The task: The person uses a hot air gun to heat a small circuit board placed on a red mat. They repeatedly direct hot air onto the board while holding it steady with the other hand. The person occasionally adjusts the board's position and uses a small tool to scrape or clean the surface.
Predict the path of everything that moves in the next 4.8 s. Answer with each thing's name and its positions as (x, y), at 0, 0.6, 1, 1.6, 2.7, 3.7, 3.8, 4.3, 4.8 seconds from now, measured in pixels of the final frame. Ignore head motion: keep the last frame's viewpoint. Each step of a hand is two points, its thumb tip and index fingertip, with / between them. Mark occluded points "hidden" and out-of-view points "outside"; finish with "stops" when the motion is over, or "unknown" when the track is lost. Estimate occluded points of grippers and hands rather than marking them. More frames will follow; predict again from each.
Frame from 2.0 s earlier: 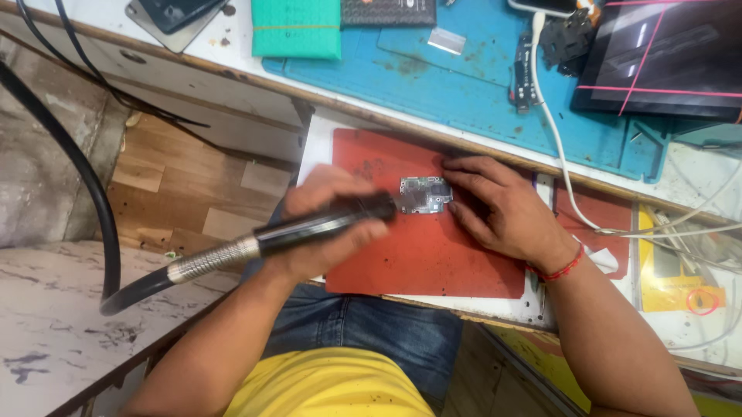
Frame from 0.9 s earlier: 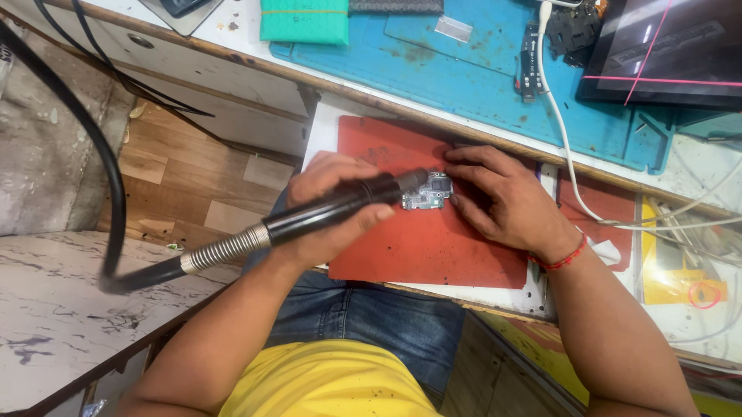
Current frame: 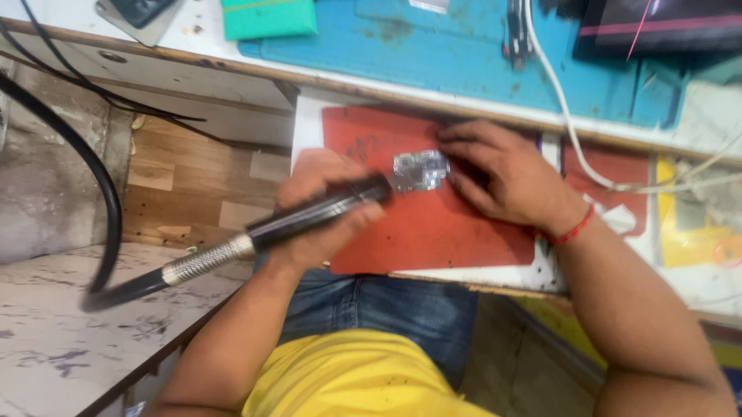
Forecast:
black hot air gun: (311, 215) (317, 222) (307, 208) (304, 230) (306, 226) (309, 232) (297, 216) stops
left hand: (379, 213)/(363, 181) (393, 231)/(375, 191) (372, 194)/(354, 162) (377, 236)/(362, 195) (379, 235)/(366, 195) (384, 243)/(370, 199) (367, 208)/(346, 176) (360, 195)/(339, 166) (367, 201)/(348, 168)
right hand: (454, 178)/(441, 147) (458, 178)/(446, 147) (457, 179)/(445, 147) (452, 186)/(439, 145) (452, 185)/(439, 156) (450, 191)/(435, 150) stops

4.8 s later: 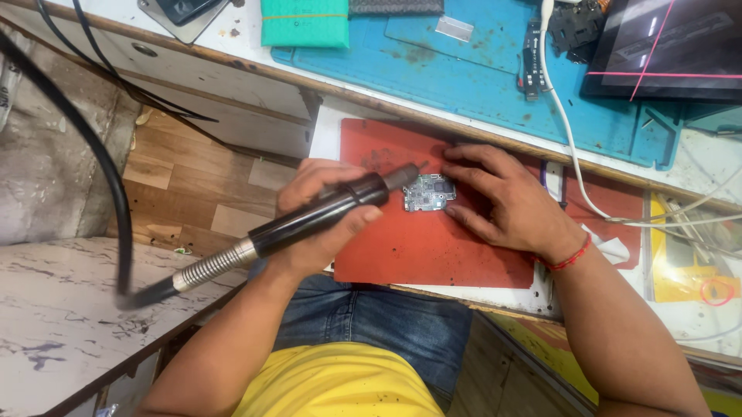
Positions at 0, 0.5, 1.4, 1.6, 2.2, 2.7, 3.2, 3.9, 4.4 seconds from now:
black hot air gun: (311, 218) (315, 223) (321, 224) (326, 232) (323, 232) (324, 238) (327, 236) (322, 231) (320, 232)
left hand: (381, 213)/(364, 180) (386, 226)/(365, 188) (390, 225)/(371, 185) (394, 246)/(378, 199) (394, 245)/(378, 200) (394, 253)/(380, 205) (397, 251)/(383, 205) (390, 243)/(377, 200) (391, 250)/(378, 207)

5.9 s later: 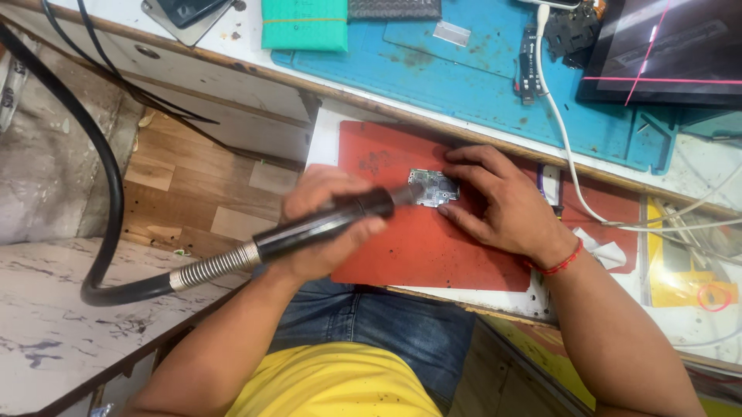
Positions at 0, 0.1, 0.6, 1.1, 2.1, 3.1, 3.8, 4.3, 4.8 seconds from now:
black hot air gun: (315, 226) (302, 214) (308, 215) (304, 220) (323, 234) (315, 222) (301, 226) (302, 229) (315, 238)
left hand: (382, 226)/(364, 191) (369, 203)/(350, 175) (378, 208)/(356, 176) (373, 217)/(353, 185) (392, 249)/(377, 203) (383, 226)/(362, 183) (370, 222)/(348, 183) (373, 226)/(356, 195) (386, 250)/(373, 204)
right hand: (446, 211)/(445, 168) (448, 210)/(445, 168) (447, 206)/(443, 164) (455, 198)/(450, 167) (453, 202)/(445, 170) (455, 197)/(449, 168) (454, 212)/(444, 170) (457, 208)/(443, 170) (456, 199)/(444, 164)

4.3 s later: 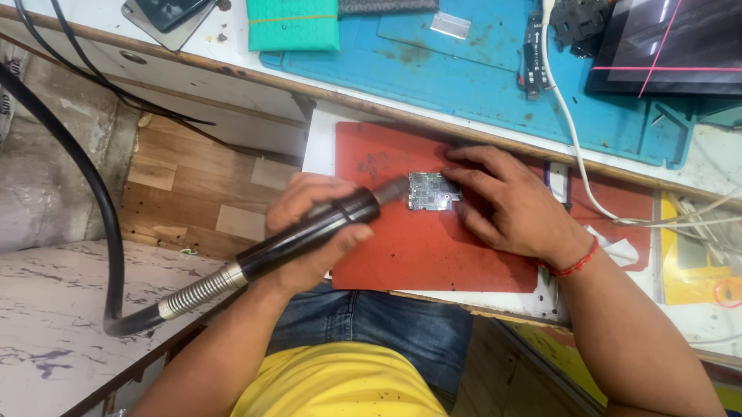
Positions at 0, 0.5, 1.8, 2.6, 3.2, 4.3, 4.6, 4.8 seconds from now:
black hot air gun: (300, 236) (314, 246) (330, 253) (314, 243) (316, 242) (304, 230) (313, 241) (306, 235)
left hand: (373, 232)/(355, 200) (387, 257)/(372, 209) (398, 270)/(385, 222) (383, 245)/(363, 203) (385, 252)/(369, 208) (371, 220)/(351, 186) (384, 245)/(365, 205) (378, 228)/(355, 197)

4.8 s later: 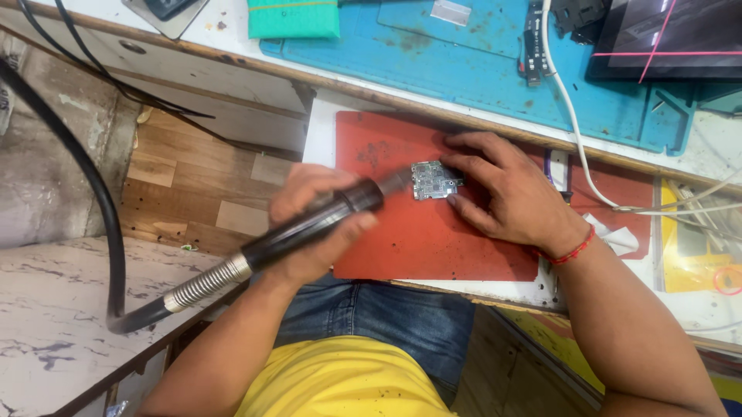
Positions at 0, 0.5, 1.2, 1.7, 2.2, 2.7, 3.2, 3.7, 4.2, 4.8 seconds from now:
black hot air gun: (305, 228) (313, 241) (313, 239) (322, 241) (321, 242) (315, 231) (304, 219) (311, 224) (304, 225) (315, 239)
small circuit board: (437, 180) (436, 178) (430, 181) (420, 183) (416, 183) (417, 181) (417, 181) (421, 189) stops
left hand: (377, 219)/(354, 189) (383, 243)/(363, 201) (387, 246)/(370, 202) (391, 248)/(371, 203) (391, 251)/(372, 202) (384, 235)/(367, 190) (375, 218)/(361, 188) (381, 222)/(361, 187) (376, 223)/(355, 185) (387, 241)/(366, 196)
right hand: (455, 201)/(445, 157) (457, 201)/(443, 157) (451, 206)/(441, 160) (454, 199)/(444, 165) (451, 197)/(441, 165) (497, 333)/(500, 292) (516, 251)/(523, 212) (456, 200)/(449, 163) (454, 193)/(447, 162) (453, 190)/(443, 159)

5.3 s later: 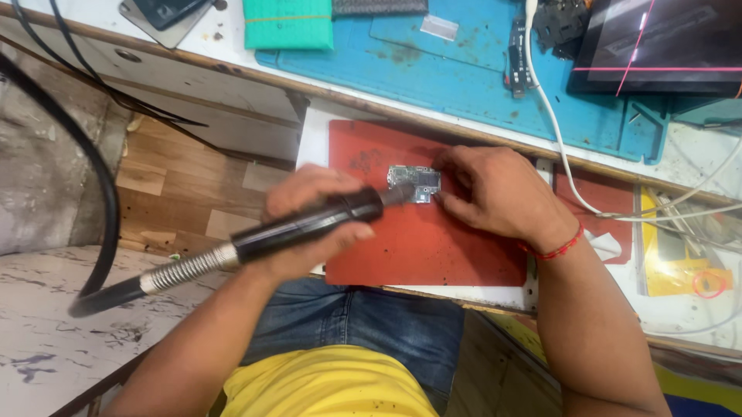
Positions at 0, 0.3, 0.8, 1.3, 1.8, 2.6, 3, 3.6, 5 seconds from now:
black hot air gun: (298, 228) (302, 227) (305, 220) (293, 214) (304, 226) (304, 217) (303, 214) (314, 230) (311, 229)
left hand: (371, 237)/(355, 191) (372, 247)/(361, 197) (372, 215)/(355, 180) (368, 226)/(352, 181) (374, 233)/(358, 189) (371, 213)/(355, 178) (368, 212)/(351, 177) (383, 242)/(369, 198) (382, 241)/(366, 199)

